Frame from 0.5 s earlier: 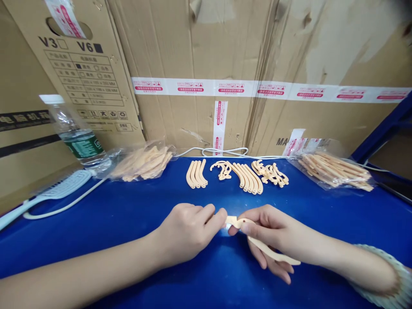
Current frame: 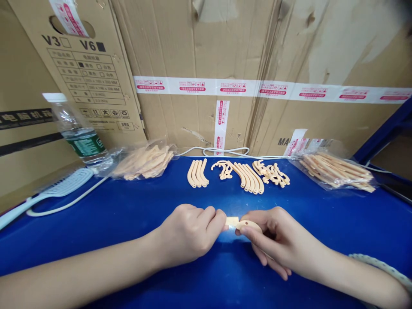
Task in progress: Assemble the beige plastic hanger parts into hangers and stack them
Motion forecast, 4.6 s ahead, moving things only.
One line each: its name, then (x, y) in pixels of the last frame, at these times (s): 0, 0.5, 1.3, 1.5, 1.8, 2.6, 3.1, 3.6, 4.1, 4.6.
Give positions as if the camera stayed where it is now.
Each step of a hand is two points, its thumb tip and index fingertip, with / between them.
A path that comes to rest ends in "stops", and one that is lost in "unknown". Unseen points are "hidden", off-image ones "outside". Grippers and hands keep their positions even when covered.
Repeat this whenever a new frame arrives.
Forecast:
beige plastic hanger arm: (206, 224) (206, 224) (195, 209) (197, 207) (208, 208) (212, 212) (217, 212) (208, 222) (196, 185) (187, 175)
beige plastic hanger hook: (252, 227) (252, 227) (277, 181) (282, 163) (276, 172) hidden hidden hidden hidden hidden
beige plastic hanger hook: hidden hidden (204, 230) (213, 219) (229, 214) (240, 201) (252, 206) (248, 215) (256, 210) (250, 200)
left hand: (223, 223)/(217, 221) (219, 223)/(216, 222) (216, 193)/(212, 205) (216, 186)/(211, 195) (217, 187)/(214, 190) (218, 193)/(211, 188) (233, 237)/(238, 232) (231, 238)/(225, 246) (208, 197)/(213, 199) (190, 186)/(196, 181)
right hand: (236, 229)/(258, 254) (235, 234)/(260, 253) (273, 166)/(270, 175) (281, 158)/(276, 160) (282, 168)/(269, 170) (239, 238)/(233, 228) (241, 243)/(241, 235) (239, 251)/(240, 240) (242, 218)/(246, 217) (244, 206)/(243, 205)

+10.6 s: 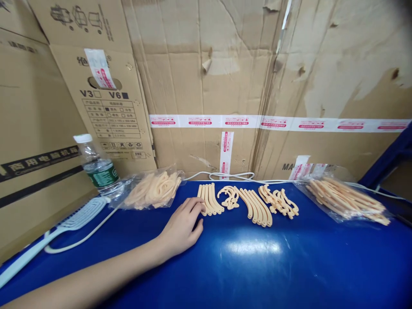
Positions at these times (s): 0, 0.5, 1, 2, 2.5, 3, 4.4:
beige plastic hanger arm: (199, 197) (199, 197) (199, 198) (214, 209) (213, 208) (212, 211) (214, 214)
beige plastic hanger hook: hidden hidden (224, 194) (247, 219) (242, 214) (252, 215) (259, 220)
left hand: (198, 219)/(205, 215) (199, 217)/(206, 211) (198, 215)/(206, 207) (216, 236)/(227, 238) (218, 226)/(209, 213) (231, 228)/(227, 226) (233, 233)/(228, 230)

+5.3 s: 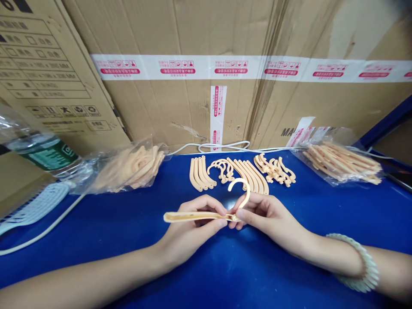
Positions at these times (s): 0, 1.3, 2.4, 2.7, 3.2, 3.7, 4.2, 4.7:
beige plastic hanger arm: (195, 215) (199, 204) (188, 192) (188, 192) (189, 193) (184, 197) (180, 203) (185, 212)
beige plastic hanger hook: (245, 195) (247, 198) (217, 180) (213, 183) (213, 184) (210, 196) (240, 219) (206, 220)
beige plastic hanger arm: (241, 174) (241, 174) (241, 174) (239, 168) (242, 176) (239, 190) (241, 171) (251, 182)
left hand: (226, 217)/(225, 217) (231, 221)/(211, 209) (224, 203)/(222, 201) (227, 205)/(224, 202) (227, 206)/(221, 203) (225, 210)/(219, 205) (225, 205)/(219, 205) (227, 213)/(224, 208)
right hand: (234, 213)/(233, 214) (234, 216)/(233, 218) (246, 189)/(240, 186) (247, 186)/(242, 190) (262, 193)/(252, 191) (252, 194)/(242, 183) (241, 198)/(238, 199) (244, 207)/(240, 205)

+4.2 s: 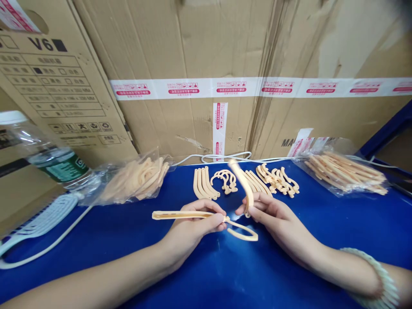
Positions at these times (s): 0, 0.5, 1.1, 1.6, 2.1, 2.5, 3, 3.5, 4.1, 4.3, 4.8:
beige plastic hanger arm: (187, 215) (191, 224) (191, 222) (193, 227) (200, 218) (205, 215) (202, 208) (200, 194) (212, 231) (212, 213) (214, 228)
beige plastic hanger hook: (245, 231) (211, 232) (255, 242) (214, 234) (218, 223) (221, 219) (226, 199) (233, 177) (238, 203) (231, 188) (238, 197)
beige plastic hanger arm: (245, 184) (254, 194) (264, 201) (263, 197) (254, 199) (254, 202) (258, 202) (256, 201) (267, 226) (260, 206) (265, 220)
left hand: (230, 216)/(224, 216) (232, 224)/(229, 220) (231, 227)/(226, 219) (234, 231)/(230, 226) (236, 236)/(230, 229) (236, 238)/(229, 232) (235, 232)/(225, 227) (204, 192)/(200, 190) (203, 234)/(201, 233) (205, 215)/(200, 216) (199, 231)/(198, 232)
right hand: (246, 209)/(243, 210) (249, 219)/(244, 216) (244, 214)/(242, 214) (248, 217)/(242, 216) (245, 217)/(235, 208) (244, 222)/(240, 221) (238, 224)/(242, 220) (273, 202)/(272, 200) (287, 223)/(290, 224) (277, 208)/(280, 208) (285, 219)/(288, 219)

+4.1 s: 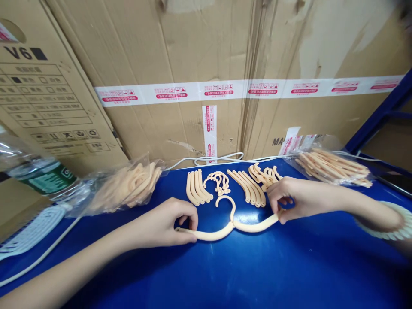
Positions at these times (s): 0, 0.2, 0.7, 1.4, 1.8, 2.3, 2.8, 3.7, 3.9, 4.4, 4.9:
beige plastic hanger arm: (205, 235) (204, 217) (206, 232) (205, 224) (205, 224) (205, 224) (204, 221) (205, 225) stops
beige plastic hanger hook: (230, 205) (224, 190) (230, 199) (226, 191) stops
beige plastic hanger arm: (258, 227) (251, 207) (257, 221) (254, 211) stops
left hand: (194, 239)/(192, 238) (197, 219)/(192, 221) (191, 236)/(189, 238) (174, 187)/(177, 184) (170, 197)/(169, 194) (166, 198)/(174, 191) (167, 196)/(176, 191) (173, 192)/(177, 192) (176, 189)/(179, 192) (185, 204)/(195, 205) (186, 204)/(194, 205)
right hand: (278, 222)/(280, 222) (268, 208)/(271, 207) (275, 219)/(279, 218) (269, 209)/(280, 207) (272, 195)/(286, 196) (276, 211)/(278, 206) (274, 210)/(279, 209) (277, 210)/(275, 206) (270, 196)/(268, 192) (246, 183)/(244, 182) (228, 185)/(224, 185)

